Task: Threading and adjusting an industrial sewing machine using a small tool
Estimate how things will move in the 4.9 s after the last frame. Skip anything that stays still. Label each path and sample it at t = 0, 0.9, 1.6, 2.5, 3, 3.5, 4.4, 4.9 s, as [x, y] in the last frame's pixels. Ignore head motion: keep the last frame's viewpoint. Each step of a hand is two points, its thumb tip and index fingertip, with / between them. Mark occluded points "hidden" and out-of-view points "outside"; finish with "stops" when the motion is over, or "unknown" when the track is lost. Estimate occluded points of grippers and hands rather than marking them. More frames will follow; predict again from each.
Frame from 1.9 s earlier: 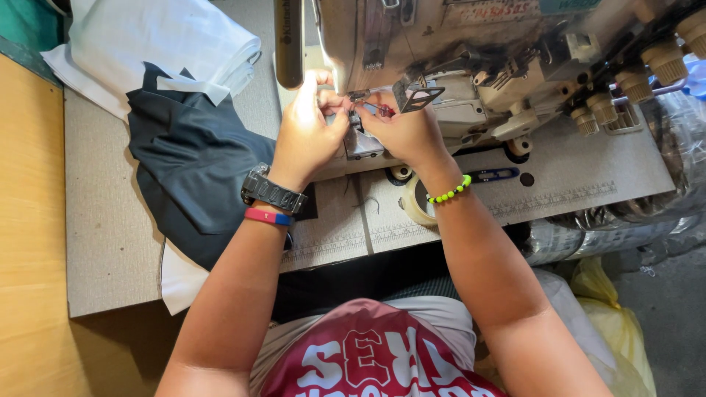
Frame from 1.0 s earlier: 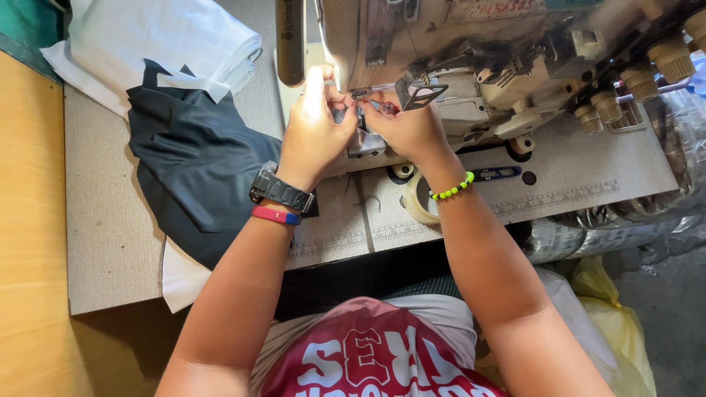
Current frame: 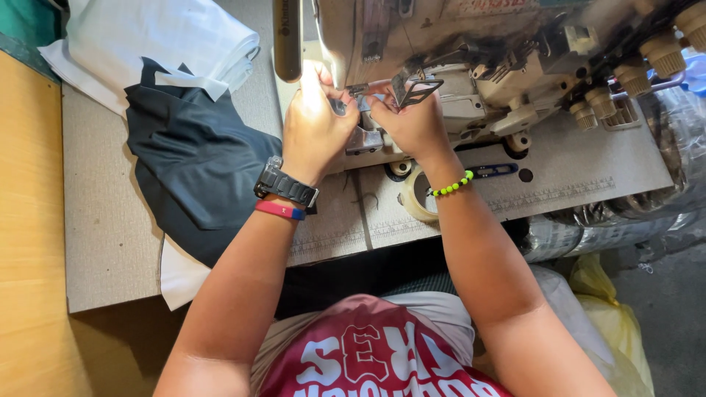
left hand: [347, 100]/[329, 82] [348, 95]/[331, 79] [340, 102]/[328, 80] [339, 100]/[341, 87] [327, 103]/[327, 82] [326, 100]/[326, 79] [331, 103]/[332, 88] [363, 105]/[337, 98]
right hand: [371, 99]/[369, 92] [373, 101]/[370, 94] [372, 102]/[368, 98] [354, 103]/[358, 100] [361, 105]/[361, 105] [363, 106]/[362, 104] [360, 103]/[358, 101] [354, 101]/[373, 106]

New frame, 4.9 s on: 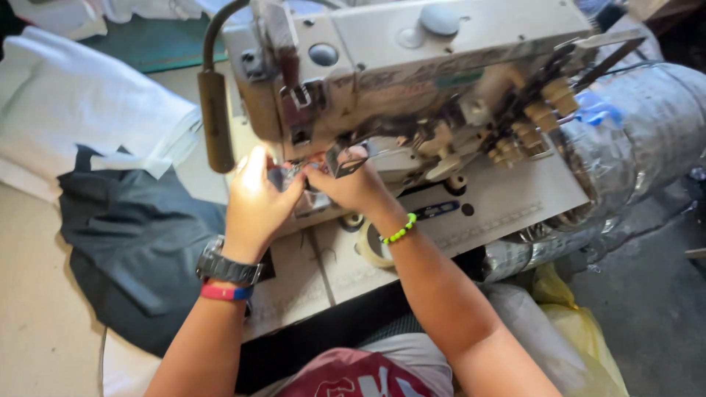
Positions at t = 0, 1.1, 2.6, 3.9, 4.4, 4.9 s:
left hand: [304, 173]/[278, 170] [298, 175]/[274, 161] [292, 169]/[269, 149] stops
right hand: [296, 169]/[315, 172] [297, 165]/[318, 176] [305, 170]/[312, 170] stops

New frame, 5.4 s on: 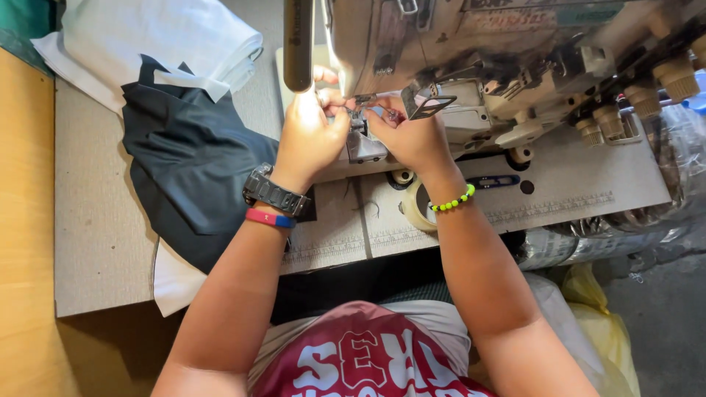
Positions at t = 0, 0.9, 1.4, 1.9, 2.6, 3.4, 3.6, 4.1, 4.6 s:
small red-handled screwdriver: [394, 117] [391, 115] [389, 115] [406, 124] [423, 160] [417, 160] [415, 155] [411, 150] [401, 156]
left hand: [350, 109]/[353, 93] [342, 108]/[341, 82] [340, 110]/[337, 84] [352, 106]/[341, 88] [351, 105]/[340, 86] [352, 102]/[336, 99] stops
right hand: [367, 114]/[370, 113] [366, 111]/[368, 110] [368, 111]/[368, 110] [381, 122]/[380, 131] [416, 165]/[419, 156] [406, 158]/[408, 151] [402, 153]/[411, 143] [398, 145]/[407, 142] [389, 149]/[399, 149]

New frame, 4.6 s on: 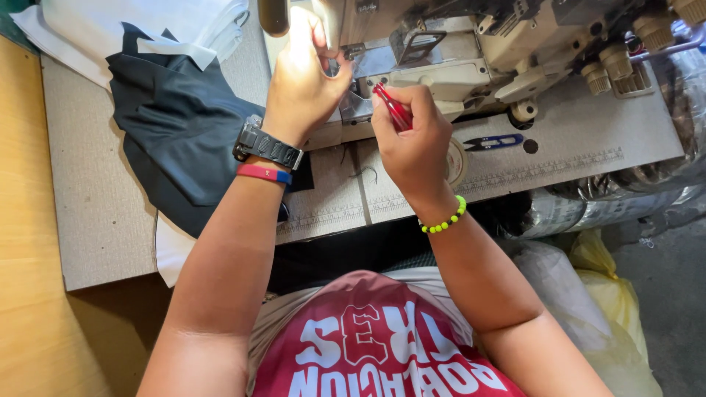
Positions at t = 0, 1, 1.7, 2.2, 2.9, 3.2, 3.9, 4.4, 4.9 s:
small red-handled screwdriver: [392, 107] [383, 104] [389, 100] [375, 90] [402, 105] [383, 110] [379, 111] [376, 109] [398, 102]
left hand: [340, 57]/[322, 49] [348, 59]/[316, 41] [339, 61]/[312, 44] [339, 61]/[315, 41] [338, 61]/[324, 63] [327, 68]/[308, 59] [338, 64]/[315, 48] [328, 69]/[305, 62] [332, 67]/[323, 65]
right hand: [379, 100]/[389, 99] [376, 97]/[382, 95] [383, 93]/[389, 90] [371, 102]/[374, 91] [392, 97]/[401, 83] [378, 111]/[383, 96] [373, 107]/[380, 89] [370, 110]/[376, 89] [390, 93]/[397, 98]

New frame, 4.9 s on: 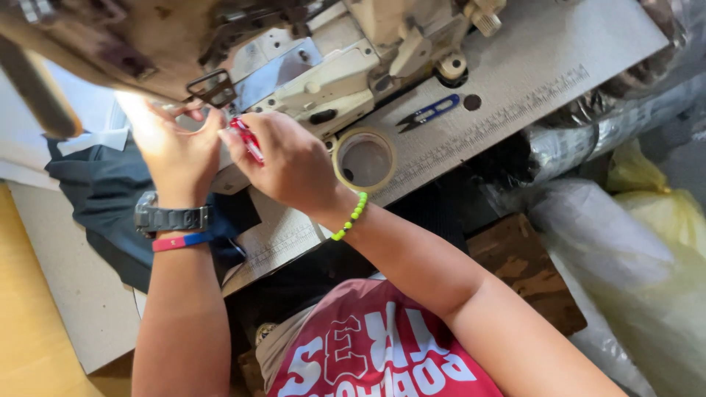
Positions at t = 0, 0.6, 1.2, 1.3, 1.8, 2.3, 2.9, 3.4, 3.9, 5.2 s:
small red-handled screwdriver: [246, 138] [234, 143] [229, 146] [229, 146] [237, 144] [238, 142] [234, 142] [235, 141] [233, 140] [222, 137]
left hand: [208, 112]/[195, 115] [215, 102]/[188, 97] [210, 99]/[183, 89] [215, 101]/[186, 91] [211, 100]/[158, 65] [196, 113]/[165, 86] [190, 118]/[162, 100] [198, 93]/[188, 105] [218, 94]/[209, 104] [212, 94]/[203, 104]
right hand: [229, 135]/[246, 134] [215, 135]/[234, 145] [213, 140]/[220, 140] [212, 139]/[221, 141] [216, 137]/[224, 135] [219, 136]/[224, 135] [225, 134]/[214, 125] [221, 132]/[216, 125] [219, 130]/[217, 122] [215, 137]/[217, 120]

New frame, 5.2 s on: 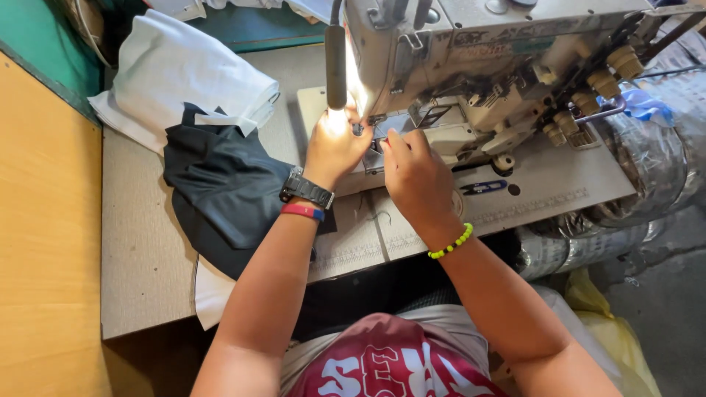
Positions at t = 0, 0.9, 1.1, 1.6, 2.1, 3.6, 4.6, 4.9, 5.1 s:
right hand: [385, 144]/[392, 133] [386, 149]/[390, 134] [386, 147]/[389, 140] [393, 152]/[380, 131] stops

